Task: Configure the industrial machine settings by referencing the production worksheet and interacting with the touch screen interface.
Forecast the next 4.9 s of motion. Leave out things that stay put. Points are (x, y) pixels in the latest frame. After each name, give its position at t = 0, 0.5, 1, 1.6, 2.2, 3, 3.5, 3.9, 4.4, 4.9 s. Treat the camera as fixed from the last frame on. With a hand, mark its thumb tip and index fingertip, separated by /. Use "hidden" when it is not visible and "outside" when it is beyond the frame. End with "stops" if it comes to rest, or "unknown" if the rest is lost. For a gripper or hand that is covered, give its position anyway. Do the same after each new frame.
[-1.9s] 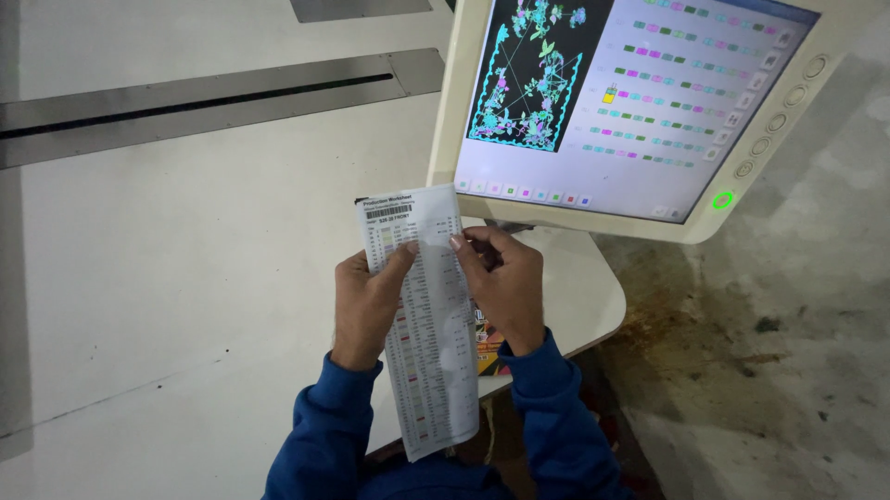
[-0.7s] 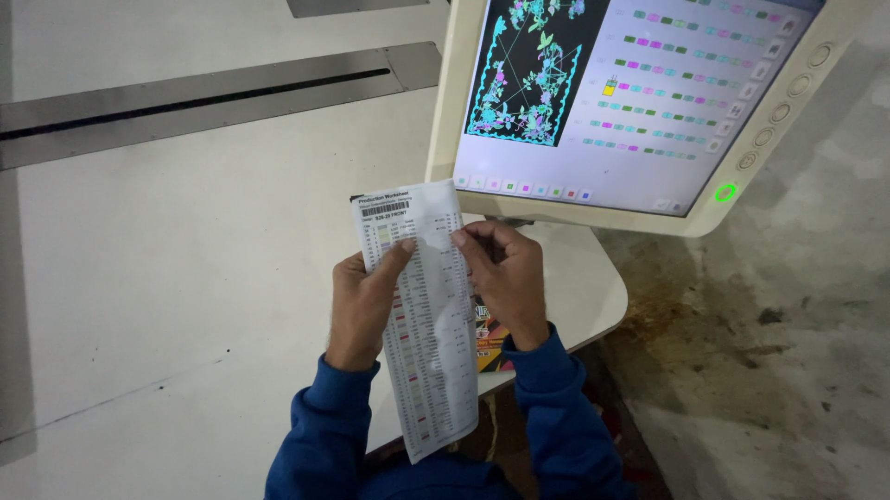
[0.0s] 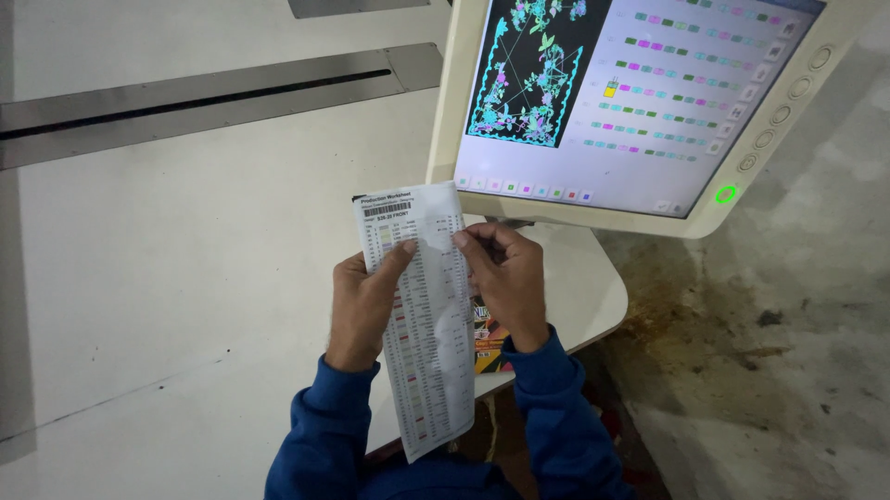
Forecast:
right hand: (456, 234)/(457, 238) (457, 234)/(457, 240) (450, 235)/(451, 241) (450, 238)/(452, 238) (466, 220)/(467, 194) (452, 228)/(447, 235) stops

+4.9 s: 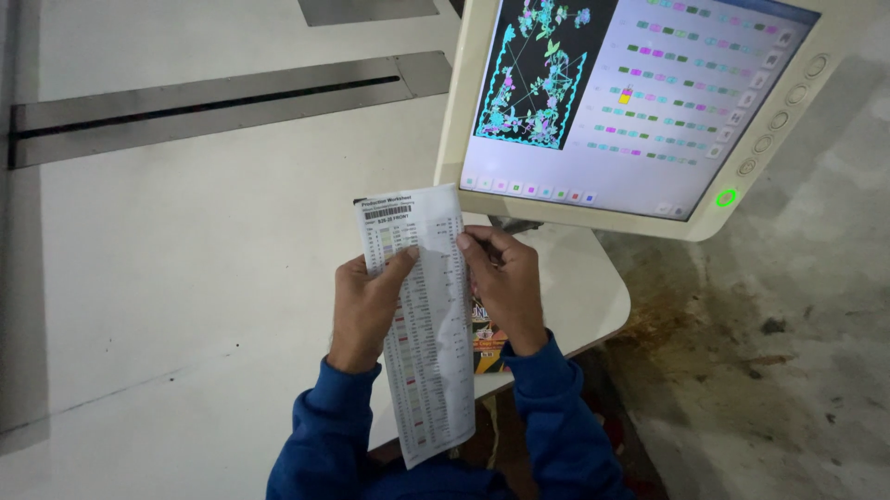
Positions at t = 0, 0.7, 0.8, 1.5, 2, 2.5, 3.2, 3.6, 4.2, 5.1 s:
right hand: (460, 237)/(455, 235) (518, 229)/(521, 205) (524, 225)/(528, 201) (465, 244)/(459, 247) (472, 243)/(464, 248) (493, 236)/(487, 228) (532, 231)/(527, 215) (475, 244)/(467, 242) (469, 243)/(464, 246) (498, 227)/(496, 205)

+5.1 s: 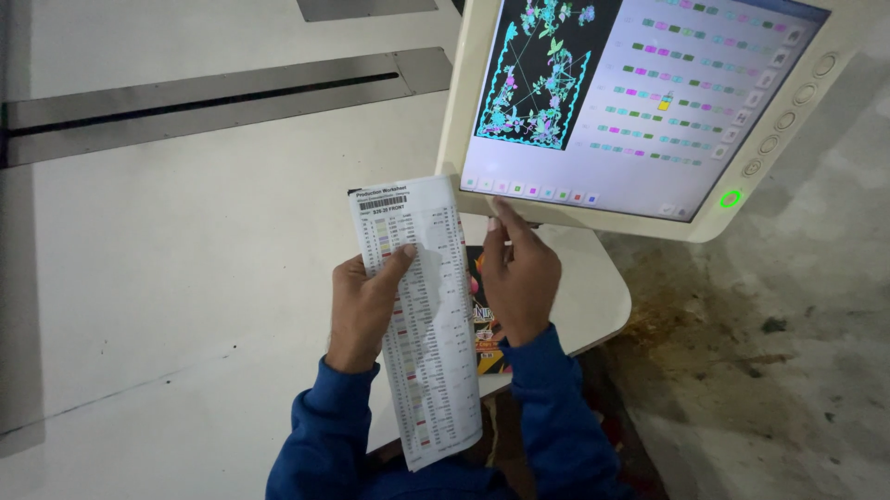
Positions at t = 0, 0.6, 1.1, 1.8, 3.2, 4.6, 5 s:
right hand: (498, 222)/(496, 201) (452, 234)/(447, 240) (453, 235)/(448, 241) (454, 233)/(446, 239) (455, 235)/(455, 229) (459, 234)/(458, 230) (471, 227)/(477, 212)

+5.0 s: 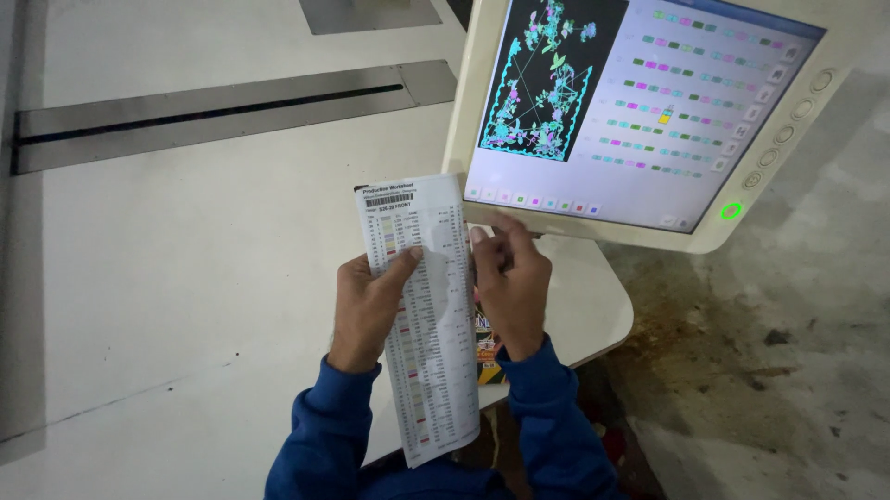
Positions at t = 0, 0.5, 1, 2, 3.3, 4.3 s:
right hand: (477, 234)/(482, 220) (462, 238)/(464, 227) (462, 242)/(463, 233) stops

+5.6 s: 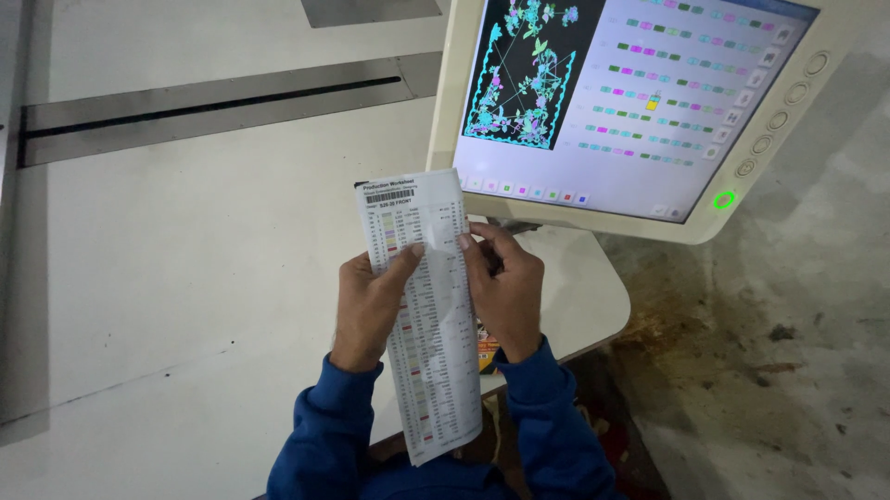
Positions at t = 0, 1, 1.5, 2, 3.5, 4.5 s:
folded paper production worksheet: (424, 314) (425, 313) (424, 310) (424, 308) (422, 279) (420, 273)
left hand: (422, 236)/(428, 256) (424, 232)/(429, 256) (427, 232)/(429, 258) (423, 235)/(429, 256) (414, 223)/(420, 223) (410, 224)/(410, 223)
right hand: (464, 238)/(463, 228) (462, 235)/(464, 227) (463, 235)/(465, 224) (465, 236)/(467, 225) (602, 196)/(607, 165) (603, 173)/(609, 152)

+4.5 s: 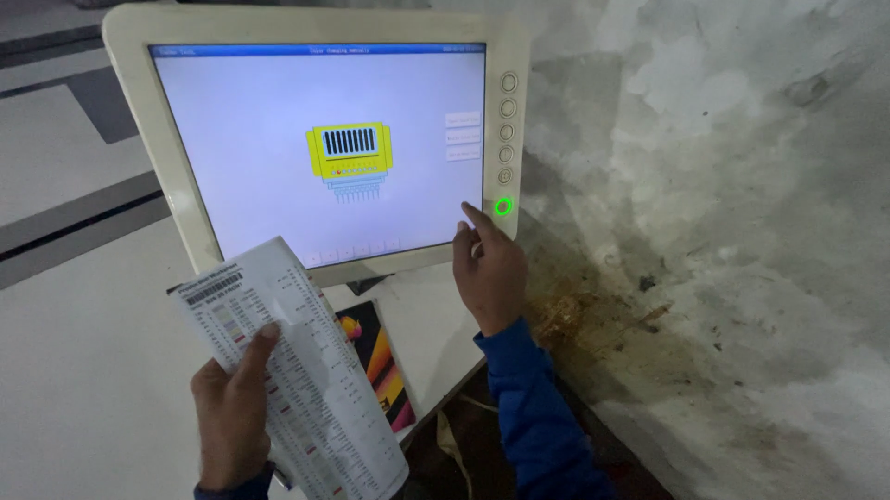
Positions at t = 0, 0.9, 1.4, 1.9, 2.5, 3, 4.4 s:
folded paper production worksheet: (298, 375) (286, 358) (290, 360) (299, 359) stops
left hand: (274, 329)/(279, 324) (265, 314)/(273, 311) (273, 313)/(279, 314) (280, 311)/(288, 305) stops
right hand: (461, 227)/(464, 206) (477, 247)/(479, 230) (487, 219)/(488, 198) (533, 153)/(546, 102) (535, 159)/(548, 105) (542, 160)/(548, 105) (543, 166)/(547, 107)

